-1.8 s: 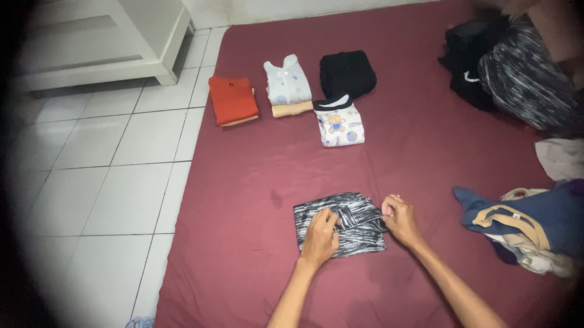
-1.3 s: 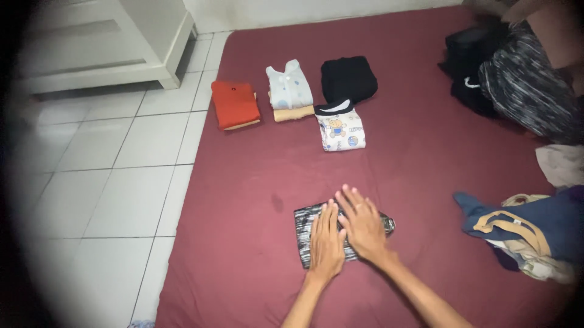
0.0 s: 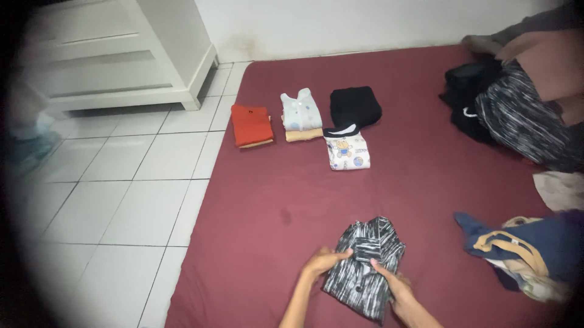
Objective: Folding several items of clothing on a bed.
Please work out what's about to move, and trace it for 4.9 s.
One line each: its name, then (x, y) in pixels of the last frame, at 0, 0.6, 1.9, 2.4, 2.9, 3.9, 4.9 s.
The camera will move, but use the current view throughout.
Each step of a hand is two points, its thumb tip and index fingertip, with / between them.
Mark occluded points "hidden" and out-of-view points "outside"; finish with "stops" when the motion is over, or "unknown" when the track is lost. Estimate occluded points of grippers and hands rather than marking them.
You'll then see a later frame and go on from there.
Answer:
black and white striped shirt: (365, 267) (294, 194) (245, 122) (245, 116) stops
blue T-shirt with tan collar: (529, 246) (529, 246) (529, 246) (529, 246) (529, 246) (490, 225) (339, 182)
left hand: (351, 251)/(346, 260) (284, 186)/(287, 184) (239, 118)/(222, 117) (259, 120)/(242, 109) (316, 168)/(308, 146) (453, 224)/(447, 202) (287, 160)/(283, 142)
right hand: (373, 263)/(375, 267) (300, 196)/(301, 185) (273, 178)/(278, 160) (272, 178)/(276, 160) (298, 177)/(298, 164) (525, 221)/(522, 215) (403, 131)/(405, 117)

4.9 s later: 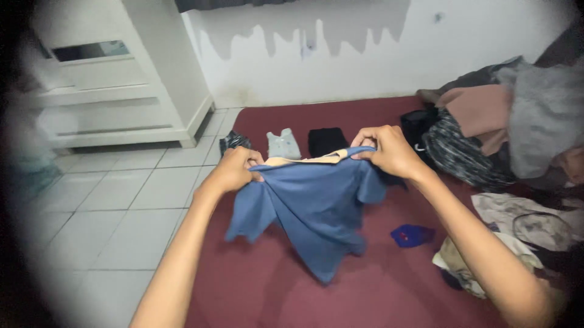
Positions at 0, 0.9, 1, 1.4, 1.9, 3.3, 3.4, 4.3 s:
blue T-shirt with tan collar: (315, 202) (315, 203) (316, 203) (293, 238) (292, 237) (309, 267) (310, 268) (306, 265)
left hand: (267, 179)/(265, 165) (278, 188)/(274, 193) (279, 203)/(277, 212) (257, 271)/(259, 281) (267, 281)/(261, 289) (248, 251)/(240, 256) (247, 253)/(240, 258) (292, 250)/(277, 225)
right hand: (354, 157)/(355, 146) (366, 120)/(358, 115) (336, 114)/(326, 111) (283, 211)/(275, 193) (348, 237)/(359, 234) (334, 214)/(332, 207) (336, 216)/(337, 213) (308, 240)/(302, 222)

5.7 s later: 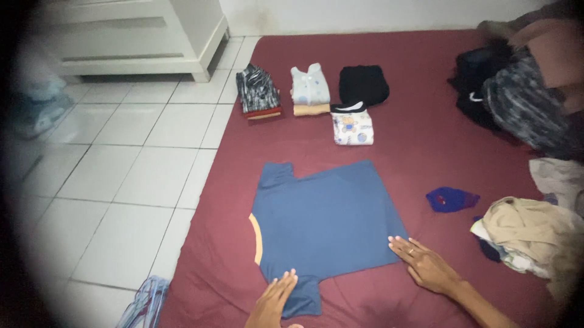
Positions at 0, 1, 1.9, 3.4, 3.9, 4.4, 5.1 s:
blue T-shirt with tan collar: (324, 226) (324, 213) (319, 206) (323, 208) (323, 207) (323, 214) (326, 215)
left hand: (303, 320)/(292, 275) (270, 232)/(259, 220) (286, 236)/(271, 219) (269, 189)/(257, 184) (263, 187)/(260, 188) (276, 235)/(270, 230) (297, 225)/(271, 213)
right hand: (404, 266)/(389, 242) (375, 208)/(377, 198) (372, 203)/(376, 190) (357, 176)/(350, 160) (364, 170)/(362, 162) (377, 199)/(376, 192) (356, 197)/(366, 177)

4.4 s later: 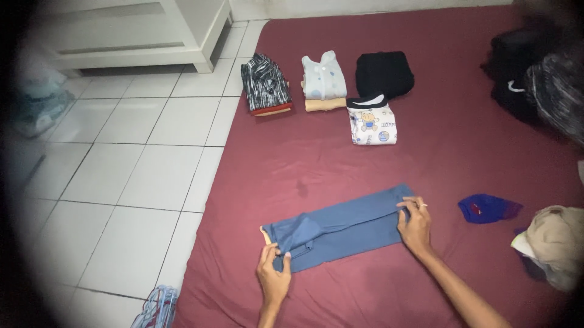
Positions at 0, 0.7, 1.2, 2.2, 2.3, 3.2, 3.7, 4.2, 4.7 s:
blue T-shirt with tan collar: (339, 231) (343, 231) (353, 229) (341, 233) (341, 230) (334, 193) stops
cream garment with straps: (557, 239) (557, 239) (557, 239) (557, 239) (557, 239) (557, 239) (557, 239) (524, 230) (506, 236)
left hand: (287, 254)/(279, 248) (310, 242)/(280, 227) (300, 244)/(283, 227) (272, 234)/(268, 229) (271, 236)/(267, 233) (303, 198)/(288, 174) (459, 210)/(462, 177) (519, 266)/(530, 240) (498, 236)/(503, 227)
right hand: (402, 212)/(401, 205) (378, 210)/(389, 187) (307, 230)/(313, 214) (387, 194)/(391, 180) (389, 193)/(387, 182) (373, 200)/(379, 178) (501, 207)/(513, 184) (557, 244)/(583, 233) (511, 245)/(511, 241)

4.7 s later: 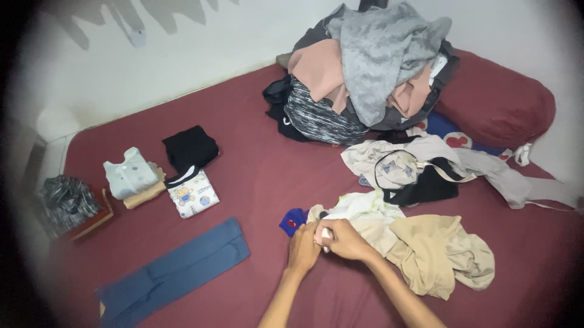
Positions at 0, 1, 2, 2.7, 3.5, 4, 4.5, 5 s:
beige shorts: (427, 251) (427, 251) (421, 251) (342, 239) (352, 245) (345, 243) (365, 242) (361, 226)
beige underwear: (474, 260) (474, 260) (462, 264) (356, 236) (298, 218) (258, 229) (451, 292) (451, 292)
cream garment with straps: (324, 232) (346, 274) (341, 285) (363, 307) stops
white garment with green print: (365, 211) (369, 195) (327, 274) stops
left hand: (317, 236)/(319, 226) (342, 308)/(346, 289) (352, 299)/(352, 279) (322, 244)/(342, 250) (321, 235)/(325, 235) (225, 237)/(220, 212) (356, 251)/(352, 237) (332, 233)/(325, 221)
right hand: (321, 240)/(320, 237) (395, 180)/(406, 170) (433, 246)/(452, 239) (344, 267)/(336, 255) (331, 185)/(327, 180) (337, 168)/(333, 162) (407, 211)/(419, 200) (375, 198)/(368, 190)

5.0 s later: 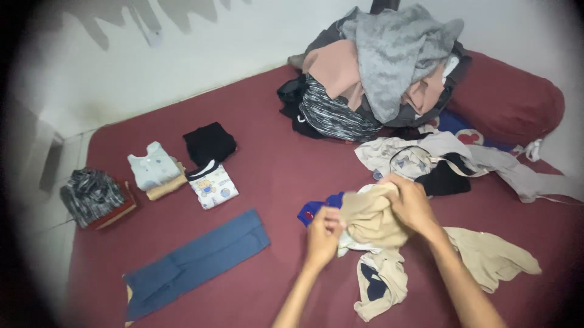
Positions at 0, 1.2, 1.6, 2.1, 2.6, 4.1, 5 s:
beige shorts: (374, 217) (147, 317) outside outside outside (184, 287) (209, 285)
left hand: (344, 226)/(338, 214) (165, 257)/(166, 262) (87, 244)/(100, 279) (147, 280)/(137, 275) (115, 291)/(127, 290) (201, 234)/(202, 213) (196, 301)/(205, 296)
right hand: (387, 192)/(380, 184) (218, 227)/(239, 223) (235, 240)/(251, 229) (244, 230)/(233, 219) (270, 225)/(263, 220) (209, 231)/(202, 209) (229, 227)/(232, 215)

